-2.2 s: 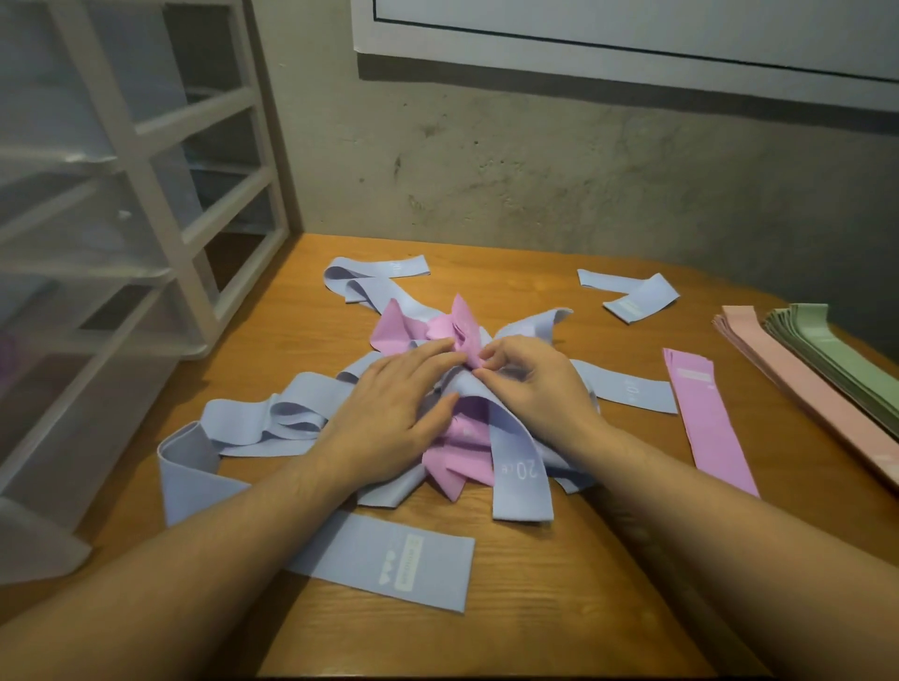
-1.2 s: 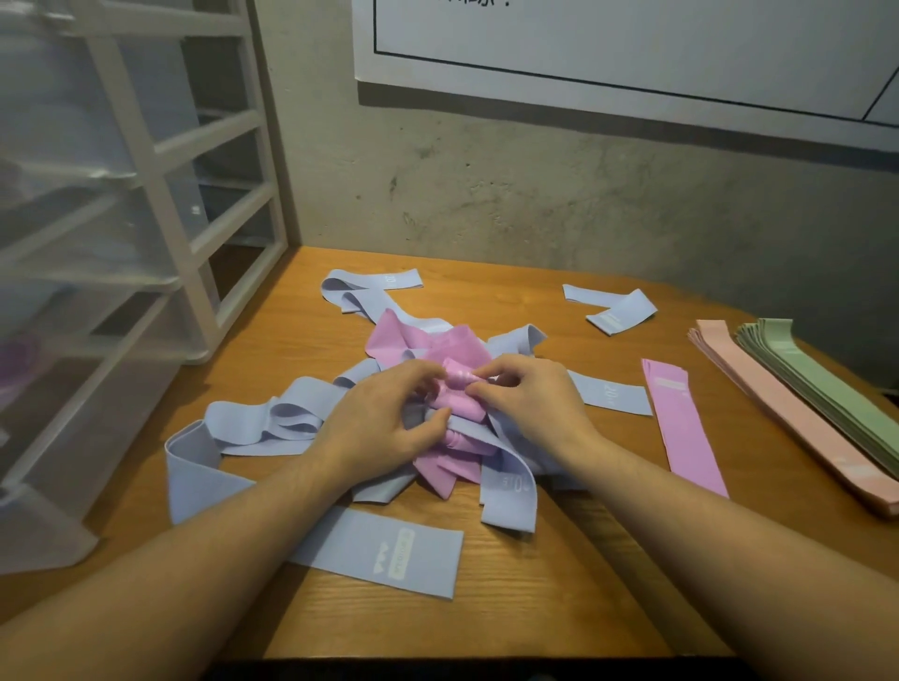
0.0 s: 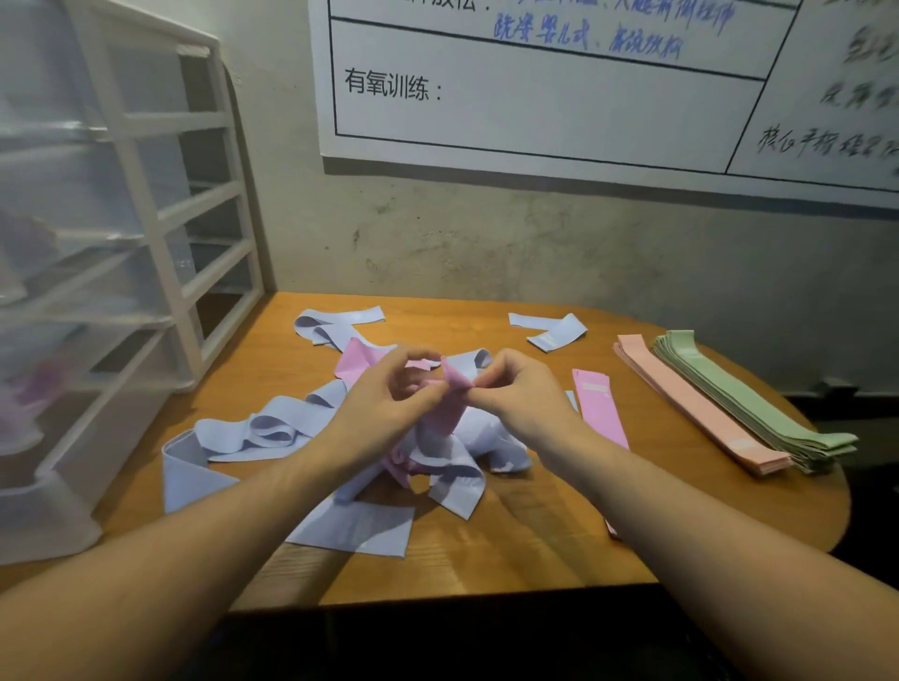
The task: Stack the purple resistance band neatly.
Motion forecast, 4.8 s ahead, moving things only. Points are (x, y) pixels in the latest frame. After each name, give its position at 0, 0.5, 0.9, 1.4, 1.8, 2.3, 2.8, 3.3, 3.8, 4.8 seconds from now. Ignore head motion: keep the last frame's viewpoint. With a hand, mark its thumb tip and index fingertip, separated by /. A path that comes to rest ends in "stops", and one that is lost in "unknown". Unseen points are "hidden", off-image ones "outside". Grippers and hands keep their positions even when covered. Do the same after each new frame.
pink-purple resistance band: (444, 400) (460, 403) (476, 395) (542, 350) (554, 353) (667, 417) (704, 421) (711, 415) (639, 414) (608, 460)
left hand: (448, 383)/(449, 366) (454, 379)/(471, 370) (446, 364)/(439, 381) (514, 361)/(512, 321) (532, 345)/(546, 330) (680, 351)/(651, 324) (719, 269)/(753, 288) (691, 281)/(724, 294) (609, 309)/(630, 310) (586, 370)/(593, 357)
right hand: (460, 395)/(480, 388) (475, 374)/(485, 372) (528, 351)/(534, 354) (604, 269)/(615, 260) (663, 245)/(676, 219) (676, 314)/(672, 285) (749, 310)/(741, 317) (731, 350)/(728, 345) (656, 424)/(641, 427) (637, 470)/(632, 466)

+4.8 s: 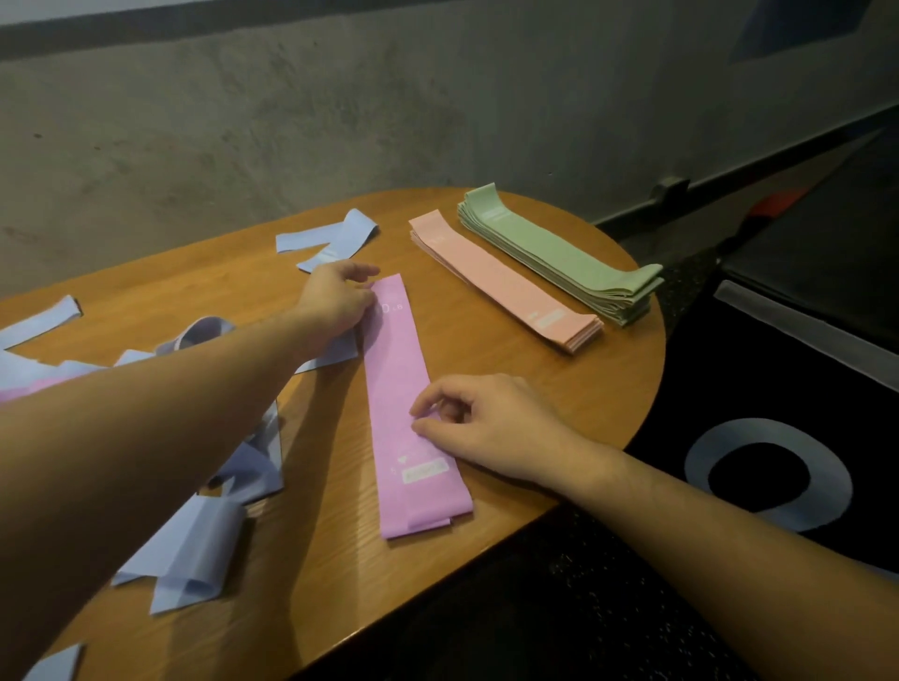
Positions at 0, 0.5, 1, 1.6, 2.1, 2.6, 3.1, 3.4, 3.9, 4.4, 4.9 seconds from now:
pink-purple resistance band: (406, 400) (404, 406) (393, 416) (348, 442) stops
pink-purple resistance band: hidden (66, 408) (66, 408) (66, 408) (60, 424) (5, 443) outside outside outside (78, 369) (49, 386)
left hand: (366, 287)/(375, 263) (388, 371)/(392, 355) (387, 414)/(396, 400) (51, 485)/(88, 455) (5, 478)/outside outside outside outside outside outside outside
right hand: (415, 419)/(415, 410) (439, 406)/(433, 378) (414, 428)/(406, 393) (202, 455)/(182, 438) (4, 437)/outside outside outside outside outside outside outside

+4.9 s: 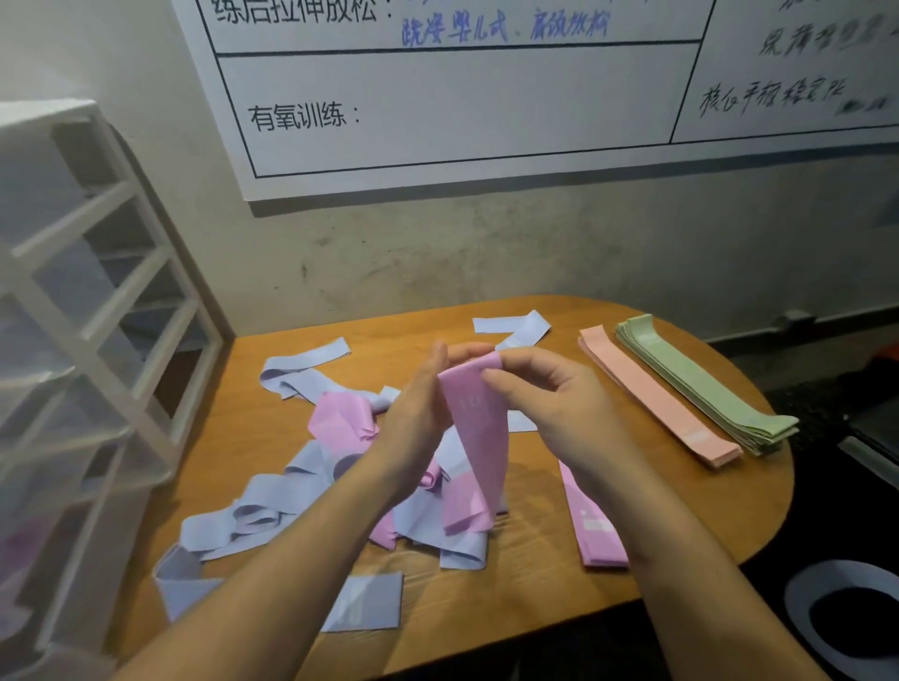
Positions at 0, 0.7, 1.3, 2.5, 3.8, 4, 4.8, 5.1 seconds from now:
pink-purple resistance band: (479, 435) (495, 416) (502, 403) (576, 421) (579, 467) stops
left hand: (450, 336)/(496, 354) (501, 374)/(517, 369) (505, 329)/(517, 334) (559, 345)/(560, 336) (550, 380)/(556, 374) (554, 409)/(562, 405) (571, 508)/(573, 485) (568, 503)/(568, 476)
right hand: (488, 373)/(475, 363) (516, 335)/(508, 328) (509, 389)/(511, 367) (602, 466)/(610, 454) (599, 505)/(600, 477) (602, 503)/(605, 470) (593, 529)/(591, 493) (590, 492)/(601, 458)

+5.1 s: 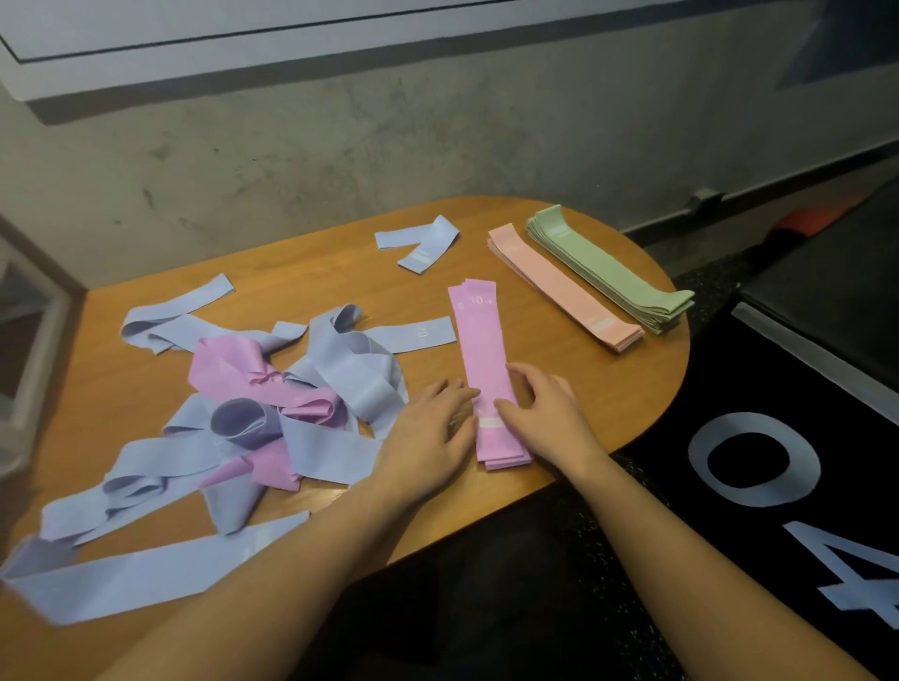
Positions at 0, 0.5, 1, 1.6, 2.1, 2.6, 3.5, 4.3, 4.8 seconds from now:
pink-purple resistance band: (486, 371) (483, 370) (483, 370) (500, 421) stops
pink-purple resistance band: (303, 402) (303, 402) (303, 402) (291, 402) (281, 402) (286, 402) (333, 358) (348, 388) (401, 415)
left hand: (474, 411)/(475, 383) (471, 396)/(469, 372) (480, 411)/(485, 393) (346, 383)/(356, 373) (256, 426)/(261, 410) (260, 428)/(263, 411) (342, 352)/(347, 360) (378, 332)/(395, 350) (415, 306)/(425, 305)
right hand: (497, 396)/(508, 360) (489, 373)/(486, 337) (501, 390)/(498, 360) (412, 381)/(396, 362) (312, 403)/(312, 398) (322, 393)/(342, 425) (357, 284)/(380, 298) (393, 298)/(416, 299) (416, 331)/(432, 320)

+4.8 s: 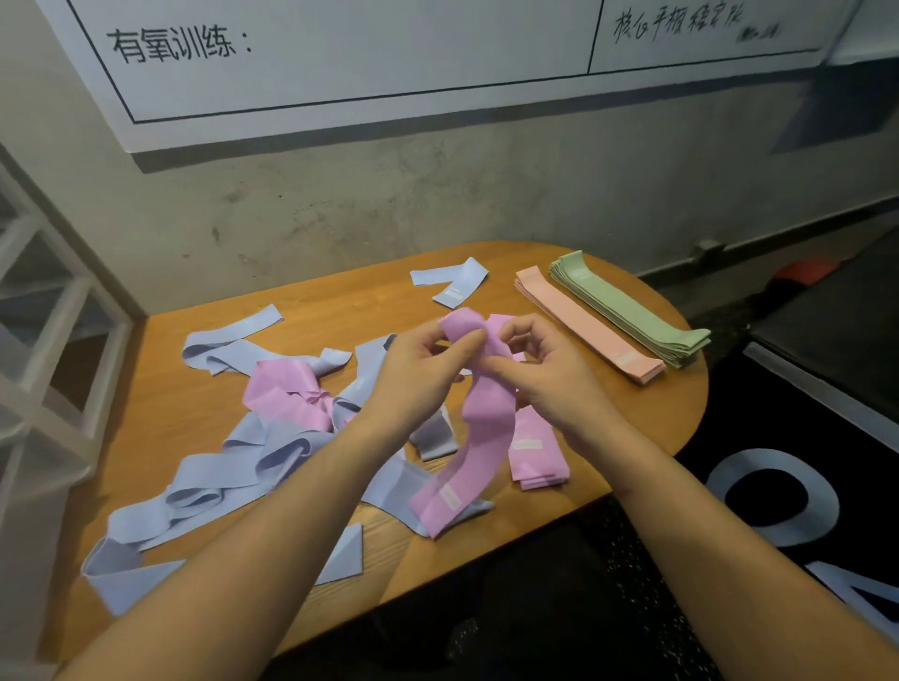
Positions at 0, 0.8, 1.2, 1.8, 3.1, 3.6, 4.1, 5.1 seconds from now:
pink-purple resistance band: (486, 418) (516, 365) (540, 369) (531, 383) (507, 372) stops
pink-purple resistance band: hidden hidden hidden hidden (369, 440) (369, 440) (357, 431) (376, 399)
left hand: (478, 333)/(488, 331) (471, 276)/(487, 280) (512, 275)/(515, 266) (505, 312)/(505, 313) (463, 362)/(458, 351) (408, 344)/(398, 351) (311, 409)/(313, 400) (367, 406)/(365, 387)
right hand: (479, 354)/(492, 345) (519, 359)/(514, 376) (537, 381)/(529, 377) (531, 429)/(532, 412) (521, 378)/(525, 384) (462, 381)/(465, 384) (356, 401)/(345, 396) (393, 376)/(376, 381)

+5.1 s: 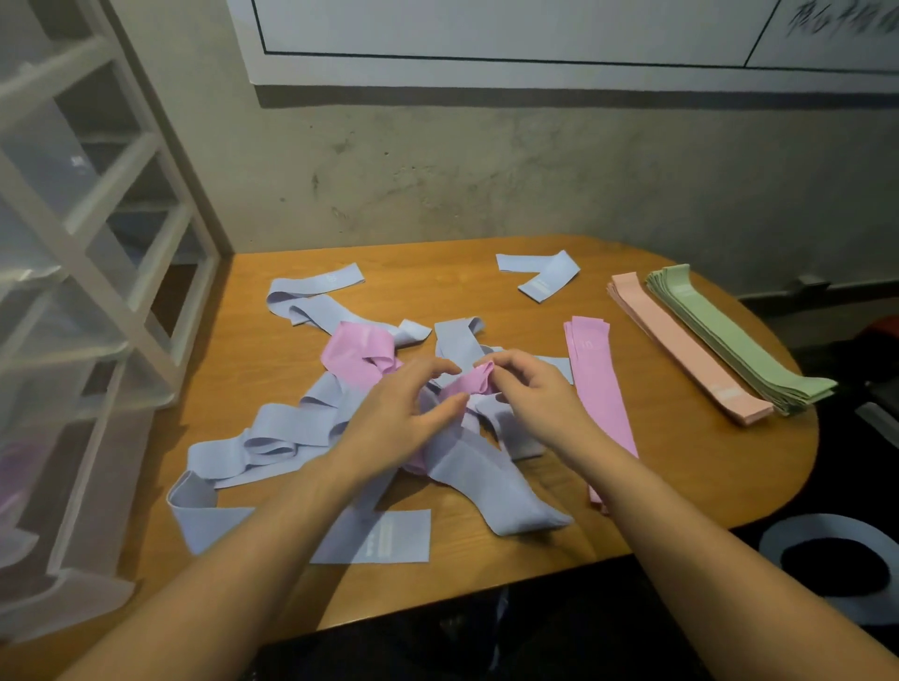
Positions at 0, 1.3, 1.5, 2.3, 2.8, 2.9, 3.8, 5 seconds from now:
pink-purple resistance band: (466, 386) (490, 408) (542, 422) (570, 442) (649, 440) (667, 427) (634, 370) (579, 422)
left hand: (467, 394)/(463, 373) (393, 421)/(392, 402) (399, 417)/(409, 392) (631, 422)/(612, 411) (672, 368)/(660, 362) (685, 346)/(670, 334) (632, 296)/(644, 282) (576, 333)/(566, 310)
right hand: (493, 367)/(474, 368) (545, 345)/(519, 332) (561, 350)/(532, 347) (613, 371)/(608, 371) (705, 325)/(692, 347) (719, 326)/(701, 321) (657, 389)/(649, 389) (638, 386)/(643, 388)

